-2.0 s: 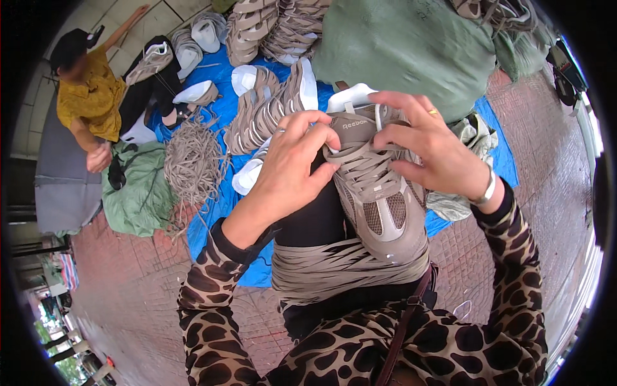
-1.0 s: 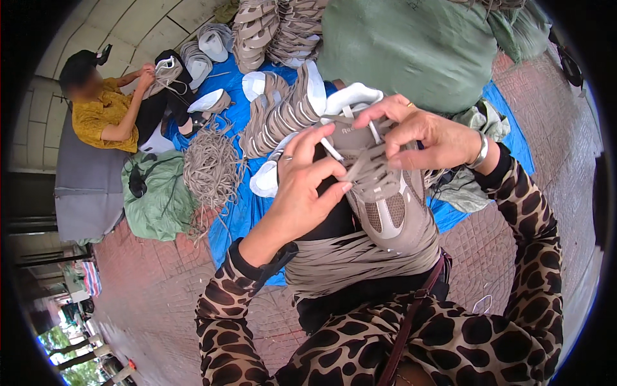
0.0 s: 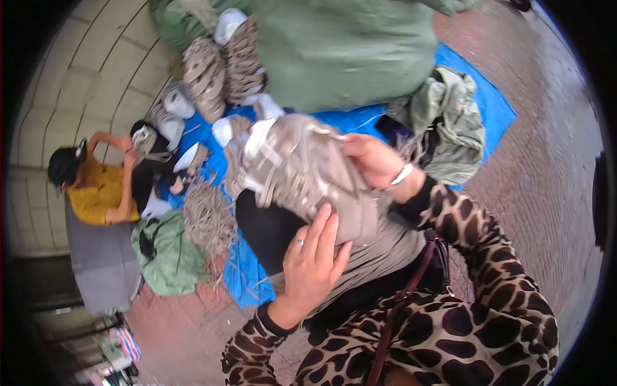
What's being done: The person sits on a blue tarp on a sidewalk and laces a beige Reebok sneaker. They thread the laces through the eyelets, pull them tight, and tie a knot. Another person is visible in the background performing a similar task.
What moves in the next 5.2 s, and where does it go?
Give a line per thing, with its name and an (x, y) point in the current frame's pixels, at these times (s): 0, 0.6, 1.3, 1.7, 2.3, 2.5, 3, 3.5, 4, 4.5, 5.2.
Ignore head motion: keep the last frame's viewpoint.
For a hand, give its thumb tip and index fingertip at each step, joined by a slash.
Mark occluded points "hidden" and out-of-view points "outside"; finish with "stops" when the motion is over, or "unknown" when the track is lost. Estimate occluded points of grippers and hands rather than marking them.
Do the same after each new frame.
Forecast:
laced beige Reebok sneaker upper: (323, 174) (219, 148) (232, 93) (249, 99) (262, 119) (265, 111) stops
second beige sneaker upper: (284, 174) (243, 174) (204, 122) (228, 115) (256, 127) (246, 127) (246, 127) (246, 127) hidden hidden hidden
beige Reebok sneaker upper with white trim: hidden hidden hidden hidden (253, 186) (253, 186) (255, 188) (244, 172) (196, 168) (252, 198) (305, 201)
left hand: (342, 244)/(326, 213) (312, 272)/(327, 257) (228, 204)/(220, 183) (293, 155)/(294, 151) (284, 185)/(284, 174) (286, 209)/(286, 201) (269, 205)/(266, 198) (254, 188)/(262, 183) (170, 191)/(184, 165) (265, 133)/(283, 124) (304, 176)/(277, 151)
right hand: (340, 149)/(331, 144) (408, 120)/(364, 121) (311, 98)/(294, 87) (312, 110)/(300, 112) (303, 129)/(291, 128) (312, 130)/(302, 121) (305, 166)/(307, 157) (277, 177)/(271, 180) (241, 113)/(246, 112) (355, 202)/(340, 188) (292, 132)/(293, 140)

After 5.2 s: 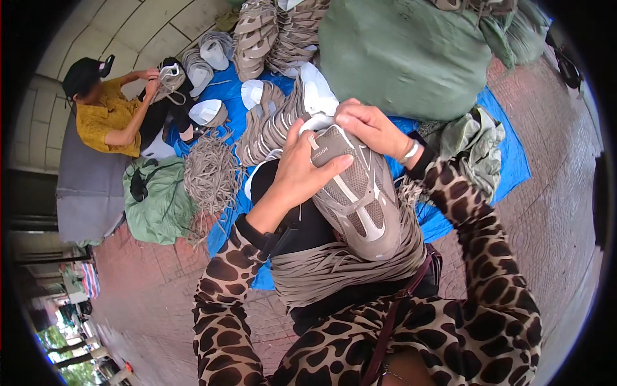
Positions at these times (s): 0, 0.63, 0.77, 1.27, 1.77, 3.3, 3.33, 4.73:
beige Reebok sneaker upper with white trim: (354, 188) (343, 196) (345, 198) (342, 193) (346, 204) (332, 192) (332, 192) (344, 183)
left hand: (345, 163)/(322, 130) (348, 155)/(316, 127) (350, 156)/(315, 114) (381, 241)/(388, 212) (318, 145)/(307, 129) (242, 262)/(250, 278) (258, 256)/(264, 270) (341, 197)/(335, 192)
right hand: (348, 117)/(343, 125) (347, 106)/(353, 123) (344, 110)/(353, 119) (354, 119)/(352, 129) (356, 157)/(349, 131) (539, 102)/(540, 95) (526, 101)/(525, 91) (360, 189)/(355, 184)

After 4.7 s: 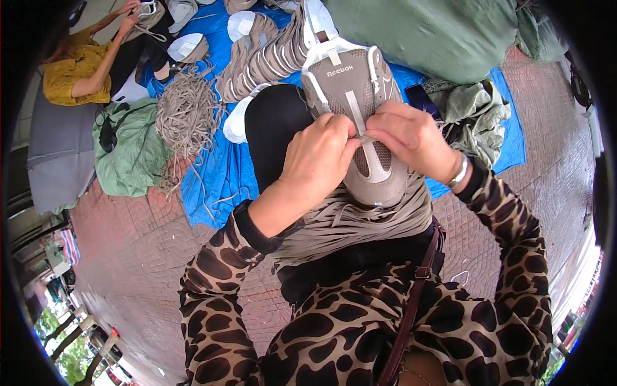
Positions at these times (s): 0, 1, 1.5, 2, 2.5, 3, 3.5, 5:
flat beige shoelace: (364, 138) (363, 131) (376, 133) (377, 134) (380, 137) (378, 139) (371, 141) (360, 140)
left hand: (352, 141)/(346, 133) (176, 134)/(183, 136) (125, 272)/(122, 276) (141, 209)/(136, 196) (338, 156)/(334, 152) (338, 156)/(334, 155) (343, 152)/(334, 153) (344, 148)/(331, 140)
right hand: (380, 134)/(374, 126) (487, 108)/(479, 103) (561, 165)/(560, 168) (539, 134)/(535, 115) (423, 147)/(411, 139) (406, 157)/(407, 151) (403, 134)/(406, 135) (399, 139)/(385, 116)

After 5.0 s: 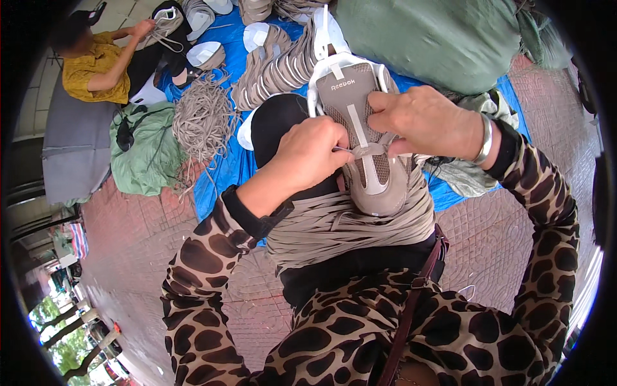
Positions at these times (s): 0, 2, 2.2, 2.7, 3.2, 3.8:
flat beige shoelace: (368, 151) (384, 157) (383, 164) (383, 168) (381, 163) (374, 164)
left hand: (347, 156)/(336, 148) (316, 48)/(319, 46) (309, 43)/(315, 32) outside (273, 45)/(276, 41) (354, 169)/(350, 161)
right hand: (399, 148)/(385, 126) (319, 47)/(310, 62) (327, 51)/(322, 65) outside outside outside

